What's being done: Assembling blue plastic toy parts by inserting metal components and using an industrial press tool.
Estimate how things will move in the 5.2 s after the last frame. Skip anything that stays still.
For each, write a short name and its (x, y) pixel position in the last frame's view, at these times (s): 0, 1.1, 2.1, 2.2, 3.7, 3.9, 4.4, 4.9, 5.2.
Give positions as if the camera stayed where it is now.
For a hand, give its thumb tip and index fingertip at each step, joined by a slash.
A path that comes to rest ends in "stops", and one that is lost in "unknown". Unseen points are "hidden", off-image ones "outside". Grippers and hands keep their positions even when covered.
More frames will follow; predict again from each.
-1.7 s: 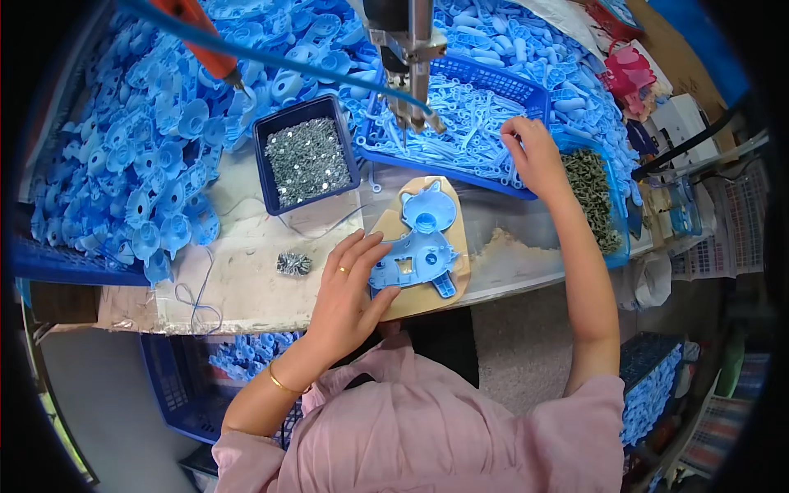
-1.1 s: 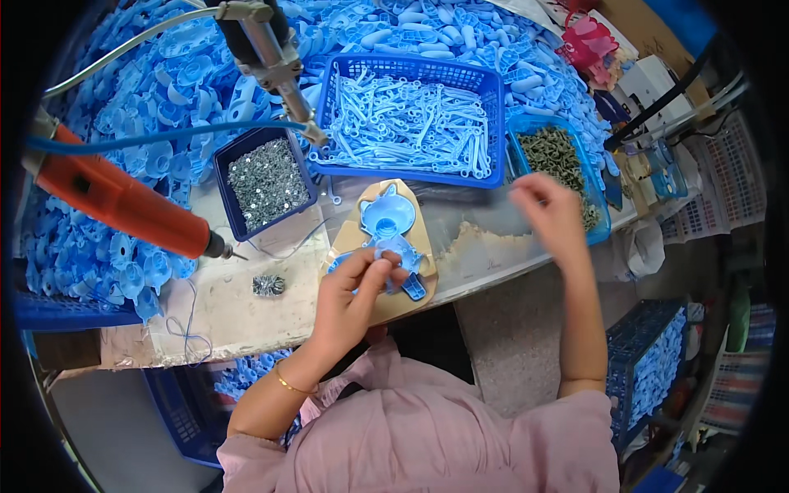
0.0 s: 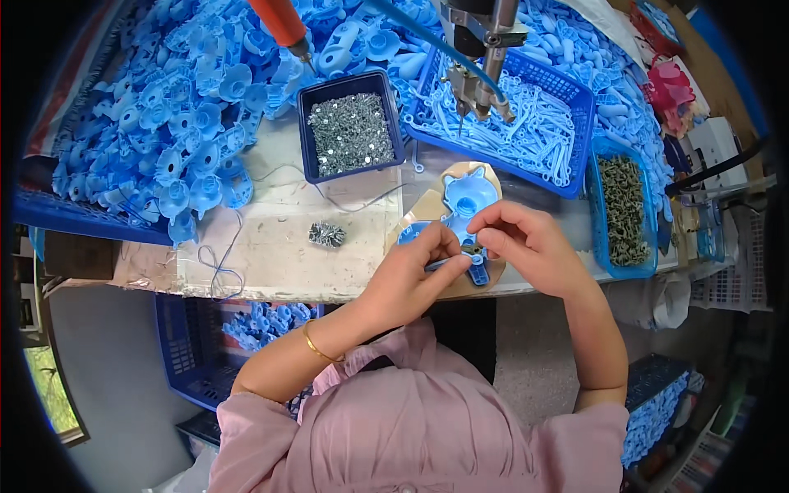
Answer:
orange electric screwdriver: (279, 18) (279, 18) (279, 18) (279, 18) (451, 50) (464, 70) (476, 132) (477, 155) (449, 123)
thin blue plastic link rod: (456, 260) (444, 240) hidden hidden hidden hidden hidden hidden hidden
left hand: (463, 263)/(452, 258) (429, 255)/(428, 216) (428, 249)/(418, 239) (430, 249)/(420, 236) (398, 210)/(387, 201) (414, 226)/(399, 216) (432, 272)/(416, 212) stops
right hand: (481, 238)/(472, 232) (476, 238)/(476, 225) (357, 181)/(358, 130) (312, 151)/(318, 85) (345, 121)/(344, 89) (362, 135)/(359, 109) (404, 184)/(399, 160) (405, 190)/(411, 182) (376, 188)/(384, 155)

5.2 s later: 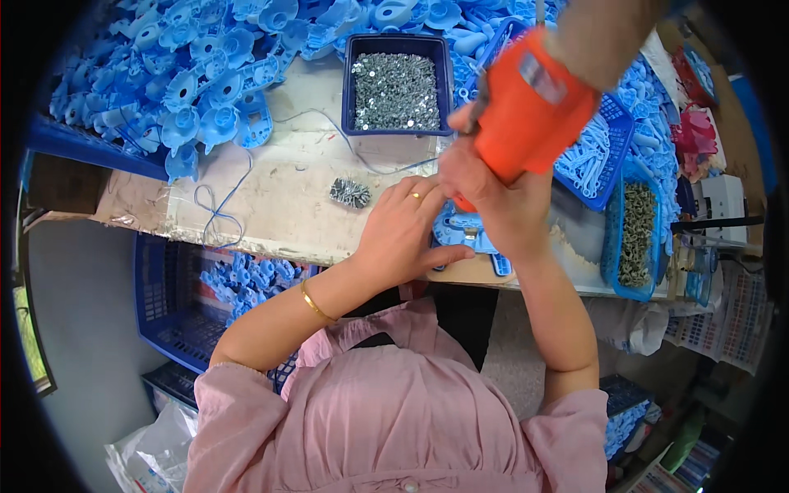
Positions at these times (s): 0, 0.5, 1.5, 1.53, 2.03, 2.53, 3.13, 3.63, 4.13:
orange electric screwdriver: (528, 108) outside stops
black screw-feeding driver with hoses: (538, 2) (531, 10) (640, 132) (649, 116) outside stops
blue cat-shaped toy shell: (466, 228) (466, 228) (466, 228) (466, 228) (433, 295) hidden hidden hidden hidden
blue toy leg piece: hidden hidden hidden hidden hidden hidden (525, 204) (448, 229) (438, 249)
blue toy leg piece: hidden hidden hidden hidden hidden hidden hidden (610, 58) (503, 253)
left hand: (456, 252)/(448, 187) (449, 256)/(452, 214) (470, 254)/(479, 239) (469, 253)/(478, 240) (368, 322)/(364, 309) (329, 315)/(323, 286) (497, 249)/(533, 229) (433, 278)/(453, 251) (385, 226)/(400, 204)

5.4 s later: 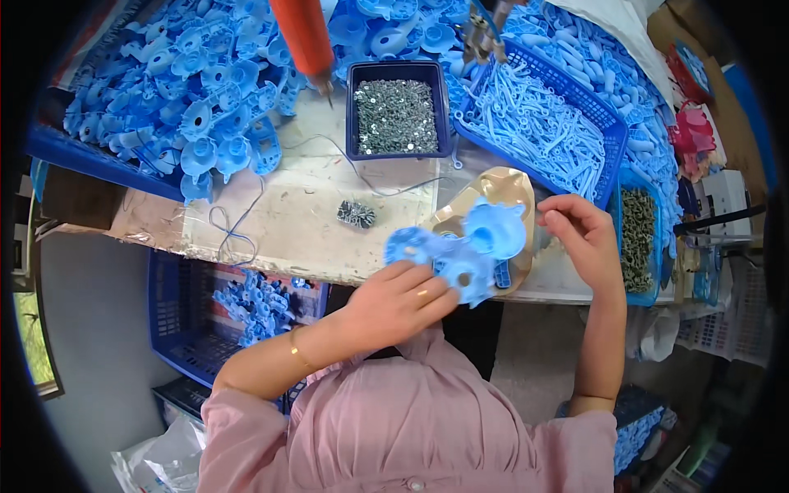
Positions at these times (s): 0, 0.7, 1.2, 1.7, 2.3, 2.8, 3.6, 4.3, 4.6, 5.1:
blue cat-shaped toy shell: (459, 253) (483, 230) (482, 228) (480, 237) stops
thin blue plastic link rod: hidden hidden hidden (559, 137) (487, 227) (498, 232) (504, 253) (486, 240) (475, 244) (476, 244)
left hand: (433, 309)/(450, 294) (444, 279)/(452, 217) (438, 278)/(456, 222) (442, 280)/(456, 231) (478, 208)/(490, 220) (490, 240)/(498, 249) (508, 258)/(493, 248) (481, 262)/(478, 227) (453, 249)/(458, 219) (454, 246)/(452, 239)
right hand: (549, 218)/(542, 210) (491, 279)/(463, 259) (481, 278)/(462, 261) (560, 150)/(558, 139) (551, 254)/(554, 244) (639, 245)/(640, 247) (521, 246)/(515, 236) (512, 247)/(514, 237) (499, 247)/(501, 236) (501, 245)/(502, 235)

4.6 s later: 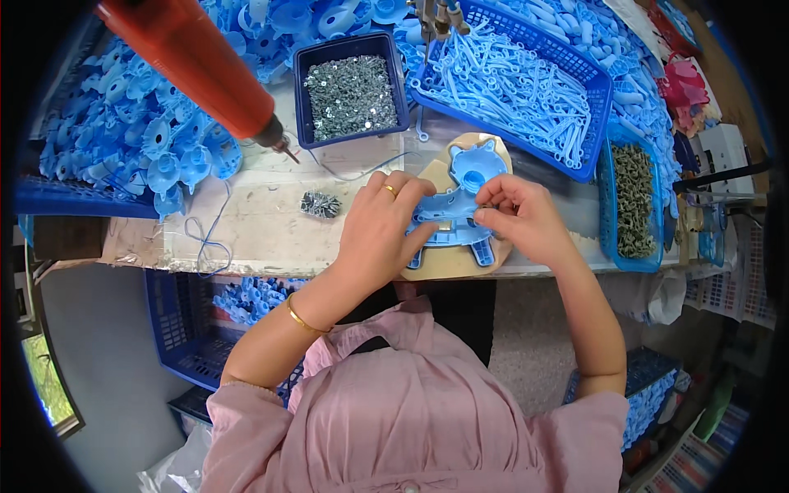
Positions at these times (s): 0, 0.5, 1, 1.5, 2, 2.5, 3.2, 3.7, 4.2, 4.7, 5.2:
orange electric screwdriver: (191, 59) (191, 59) (191, 59) outside outside (463, 10) (478, 24) (476, 74) (478, 103) (461, 94) (249, 5)
black screw-feeding driver with hoses: (438, 12) (438, 12) (438, 12) (438, 12) (438, 12) (438, 12) (438, 12) (438, 12) (438, 12) outside outside
left hand: (428, 227)/(428, 194) (428, 223)/(423, 216) (422, 209)/(415, 189) (364, 117)/(353, 112) (364, 125)/(350, 124) (413, 193)/(407, 182) (412, 201)/(404, 190) (424, 230)/(412, 175) (436, 241)/(421, 183) (438, 238)/(417, 179) (447, 261)/(447, 247)
right hand: (479, 219)/(481, 206) (481, 216)/(481, 205) (264, 64)/outside (292, 52)/(296, 5) (342, 57)/(340, 20) (368, 91)/(361, 39) (385, 107)/(368, 49) (398, 144)/(395, 101) (404, 159)/(410, 142) (387, 152)/(393, 128) unknown

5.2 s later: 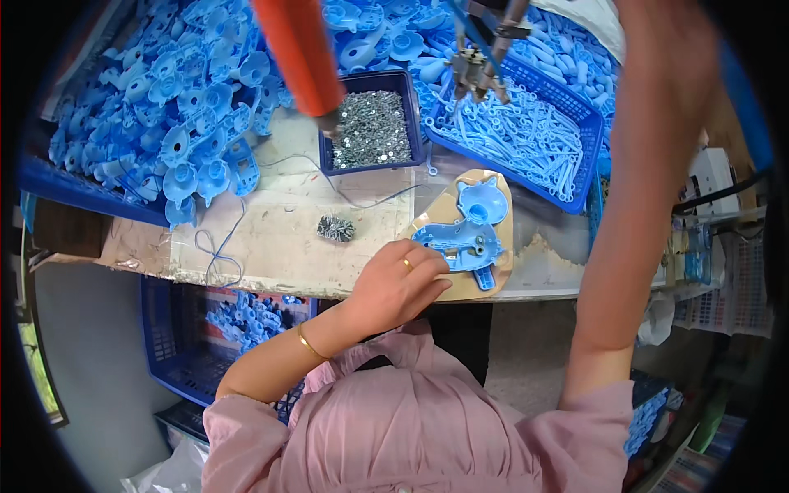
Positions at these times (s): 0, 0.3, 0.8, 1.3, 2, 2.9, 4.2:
black screw-feeding driver with hoses: (487, 25) (496, 40) (590, 135) (600, 103) (471, 54) stops
blue cat-shaped toy shell: (466, 234) (466, 234) (466, 234) (466, 234) (253, 355) hidden hidden
blue toy leg piece: hidden hidden hidden hidden hidden (537, 247) (420, 241)
left hand: (443, 284)/(444, 270) (457, 287)/(462, 269) (459, 273)/(460, 257) (457, 274)/(459, 261) (257, 367)/(246, 350) (481, 280)/(513, 261) (398, 288)/(412, 268)

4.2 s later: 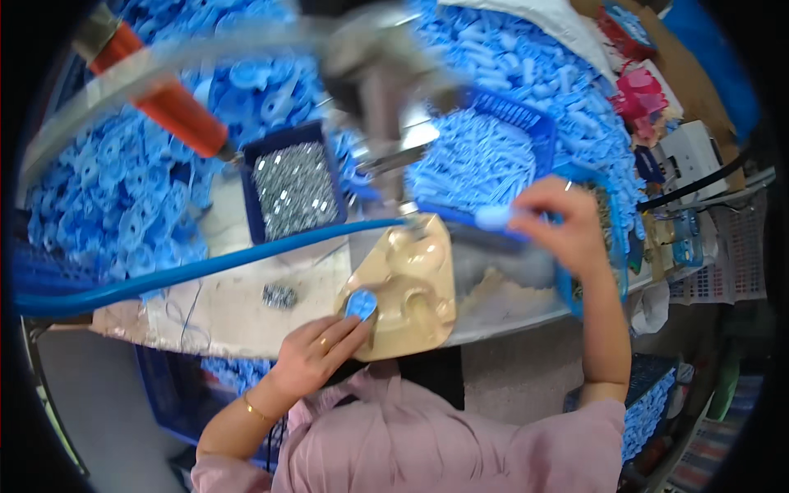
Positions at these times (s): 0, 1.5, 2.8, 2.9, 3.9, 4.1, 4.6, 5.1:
blue cat-shaped toy shell: hidden (140, 223) (402, 288) stops
blue toy leg piece: (360, 307) (357, 341) (357, 341) (357, 341) (357, 341) (357, 341) (357, 341) hidden
blue toy leg piece: (496, 218) (424, 314) hidden hidden (429, 328) stops
thin blue plastic link rod: hidden hidden hidden hidden hidden hidden (492, 150) (435, 317)
left hand: (354, 345)/(362, 327) (145, 275)/(138, 260) (373, 336)/(365, 276) (373, 336)/(366, 276) (375, 334)/(372, 281) (383, 331)/(383, 281) (376, 313)/(375, 272) (422, 335)/(434, 301)
right hand: (515, 219)/(517, 201) (423, 319)/(422, 316) (418, 330)/(386, 311) (418, 329)/(385, 310) (432, 256)/(418, 241) (453, 182)/(450, 173) (490, 151)/(486, 144) (457, 315)/(450, 303)

